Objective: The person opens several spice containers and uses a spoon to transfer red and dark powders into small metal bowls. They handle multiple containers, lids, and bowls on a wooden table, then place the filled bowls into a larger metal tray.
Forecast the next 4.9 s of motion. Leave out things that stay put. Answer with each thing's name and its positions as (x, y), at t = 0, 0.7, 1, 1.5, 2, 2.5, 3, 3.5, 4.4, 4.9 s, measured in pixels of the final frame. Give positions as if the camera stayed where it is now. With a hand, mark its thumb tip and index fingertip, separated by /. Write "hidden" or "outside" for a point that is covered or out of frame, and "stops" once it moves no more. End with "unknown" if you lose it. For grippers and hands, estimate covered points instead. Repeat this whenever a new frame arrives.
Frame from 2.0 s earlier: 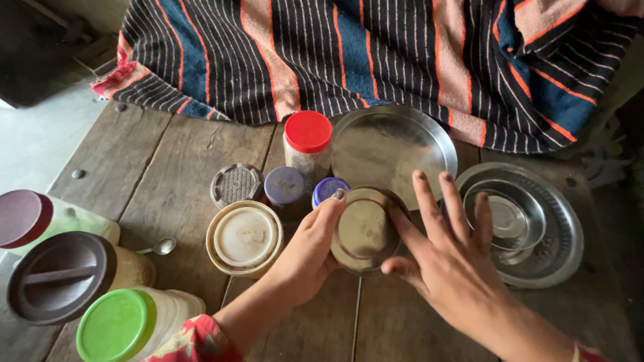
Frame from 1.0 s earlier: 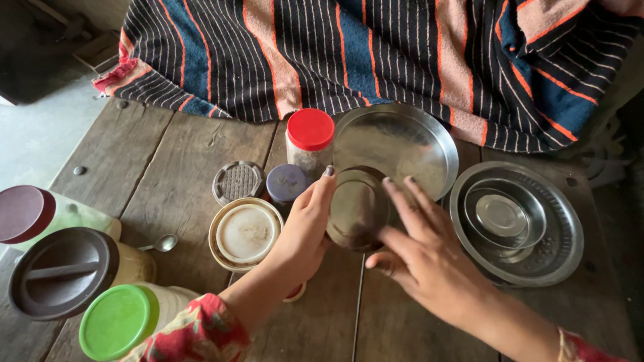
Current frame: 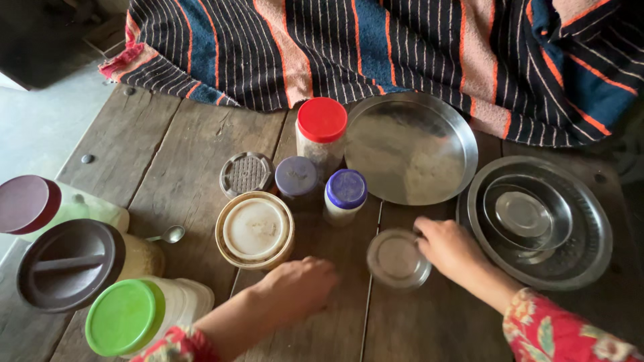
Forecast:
small steel bowl: (399, 258) (381, 259) (377, 262) stops
small orange spice jar: (326, 296) (360, 289) (374, 286) (388, 276) (390, 263) (397, 260) (404, 255) (408, 257) (383, 254) (379, 256)
small dark red jar cap: (317, 300) (349, 287) (362, 282) (382, 277) (387, 264) (382, 251) (354, 239) (339, 269) hidden hidden
left hand: (321, 308)/(322, 287) (308, 288)/(322, 277) (343, 301)/(373, 278) (364, 292)/(388, 248) (360, 264)/(379, 213) (370, 267)/(369, 245) (349, 258)/(354, 217) (328, 284)/(345, 255) (319, 274)/(330, 262) (328, 277)/(351, 252)
right hand: (418, 240)/(420, 228) (393, 250)/(392, 229) (379, 315)/(351, 253) (379, 301)/(365, 251) (381, 291)/(372, 240) (392, 288)/(381, 237) (411, 283)/(397, 228) (417, 278)/(398, 234) (405, 277)/(376, 235) (398, 282)/(372, 247)

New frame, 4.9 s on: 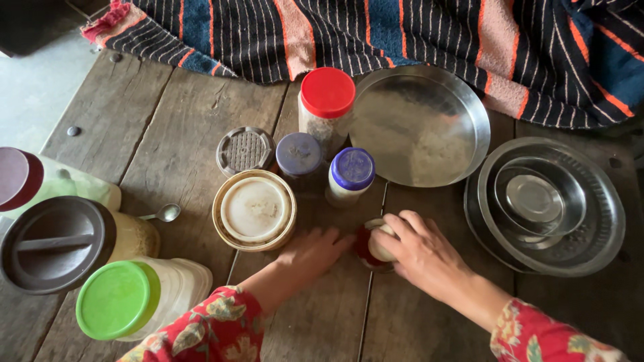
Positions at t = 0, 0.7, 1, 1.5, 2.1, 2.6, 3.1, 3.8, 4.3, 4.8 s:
small orange spice jar: (382, 242) (402, 244) (400, 240) (405, 241) (409, 240) (405, 242) (419, 225) (420, 225) (397, 235) (393, 246)
small dark red jar cap: hidden hidden hidden hidden hidden hidden (344, 246) (366, 233) (347, 233) (344, 233)
left hand: (327, 262)/(351, 237) (326, 270)/(354, 251) (329, 267)/(355, 250) (327, 267)/(355, 250) (323, 270)/(355, 250) (324, 268)/(354, 248) (347, 264)/(358, 227) (366, 253)/(365, 212) (352, 252)/(357, 205) (342, 253)/(354, 203)
right hand: (399, 268)/(374, 232) (416, 267)/(396, 227) (415, 263)/(400, 227) (420, 263)/(398, 224) (426, 263)/(402, 226) (421, 265)/(401, 228) (426, 249)/(435, 204) (433, 253)/(428, 201) (412, 262)/(396, 228) (408, 270)/(385, 236)

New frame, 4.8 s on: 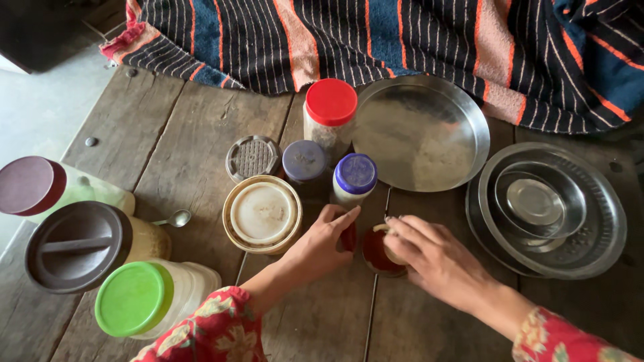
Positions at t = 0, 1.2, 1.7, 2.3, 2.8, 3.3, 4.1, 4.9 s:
small orange spice jar: (395, 247) (428, 229) (416, 240) (405, 242) (418, 246) (518, 249) outside outside
small dark red jar cap: (348, 236) (365, 225) (360, 237) (381, 239) (373, 237) (443, 222) (622, 272) (593, 310)
left hand: (346, 255)/(357, 207) (369, 249)/(377, 198) (365, 252)/(371, 195) (376, 261)/(381, 221) (374, 256)/(367, 215) (445, 245)/(459, 200) (620, 296)/(638, 249) (569, 318)/(602, 289)
right hand: (411, 271)/(387, 238) (433, 253)/(432, 205) (432, 269)/(412, 215) (417, 265)/(404, 218) (429, 272)/(431, 227) (511, 279)/(535, 231) (639, 325)/outside (635, 316)/outside

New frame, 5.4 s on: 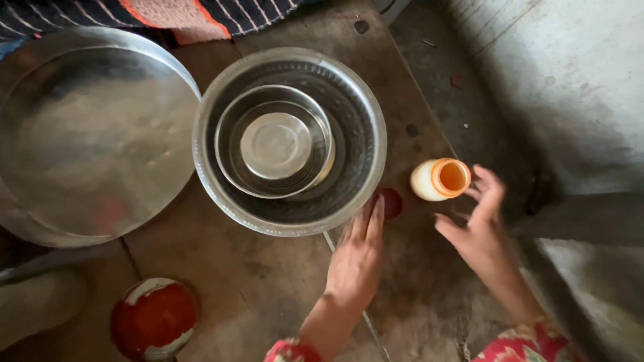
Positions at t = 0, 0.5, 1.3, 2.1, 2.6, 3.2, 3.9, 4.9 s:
small steel bowl: (154, 319) (154, 319) (154, 336) (280, 285) (434, 261) (445, 247) (432, 241) (432, 241)
left hand: (367, 250)/(375, 197) (226, 336)/(216, 304) outside/(110, 356) (153, 337)/(220, 283) (351, 261)/(387, 240) (404, 226)/(405, 252) (407, 259)/(407, 251) (214, 111)/(201, 121)
right hand: (437, 215)/(477, 167) (366, 228)/(359, 216) (183, 328)/(175, 296) (342, 275)/(328, 245) (495, 268)/(480, 243) (492, 251)/(476, 234) (516, 217)/(514, 200) (279, 133)/(279, 95)

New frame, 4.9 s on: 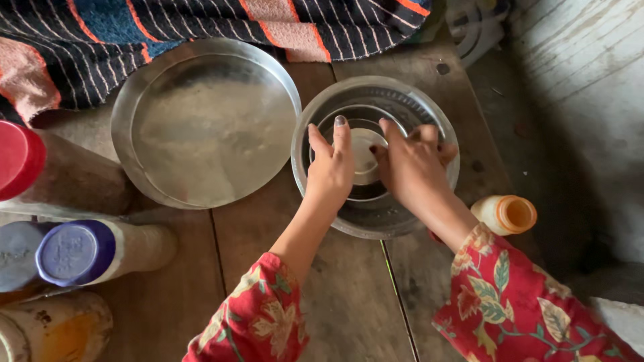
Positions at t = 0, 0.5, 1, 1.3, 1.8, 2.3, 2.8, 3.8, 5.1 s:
small shiny steel bowl: (362, 154) (366, 118) (307, 118) (200, 222) (149, 267) (200, 304) (214, 305) outside outside
left hand: (341, 122)/(309, 128) (304, 94)/(299, 96) (159, 100)/(238, 101) (38, 266)/(103, 198) outside/(44, 254) outside/(142, 301) (184, 352)/(170, 299) outside outside
right hand: (376, 150)/(384, 120) (398, 117)/(433, 56) (379, 126)/(384, 65) (271, 229)/(258, 146) (228, 297)/(206, 239) (246, 318)/(228, 279) (251, 318)/(234, 282) outside outside

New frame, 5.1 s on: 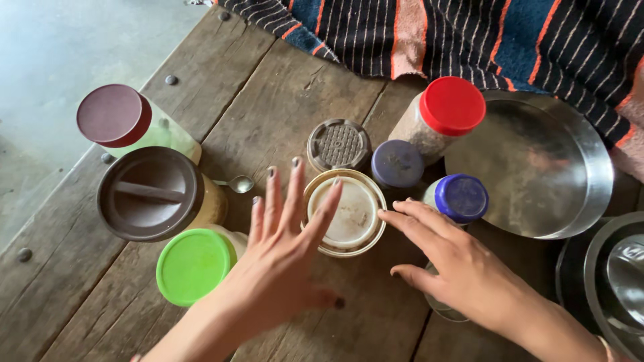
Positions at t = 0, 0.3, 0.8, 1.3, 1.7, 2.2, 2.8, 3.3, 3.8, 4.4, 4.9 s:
small shiny steel bowl: (449, 299) (449, 299) (449, 299) (449, 299) (449, 299) (449, 299) (449, 299) (449, 299) (449, 299) (461, 279) (482, 277)
small steel spoon: (235, 184) (235, 184) (244, 186) (348, 111) (482, 159) (480, 171) (513, 182) (512, 228) (451, 246) (457, 252) (478, 271)
jar with grey patterned lid: (338, 146) (338, 146) (338, 146) (338, 146) (338, 146) (350, 145) (339, 96) (452, 279) (418, 288) (423, 254) (426, 261)
left hand: (337, 300)/(337, 176) (283, 171)/(288, 128) (250, 179)/(258, 180) (341, 100)/(331, 91) (456, 151)/(444, 131) (377, 170)/(357, 107) (358, 132)/(334, 55) (418, 342)/(462, 219) (397, 335)/(424, 244) (411, 291)/(425, 215) (410, 299)/(434, 226)
right hand: (396, 271)/(382, 209) (402, 261)/(394, 203) (400, 257)/(387, 211) (433, 233)/(428, 170) (474, 190)/(453, 168) (487, 197)/(456, 189) (525, 210)/(491, 199) (527, 274)/(489, 242) (451, 292)/(442, 258) (442, 302)/(449, 256) (469, 313)/(478, 294)

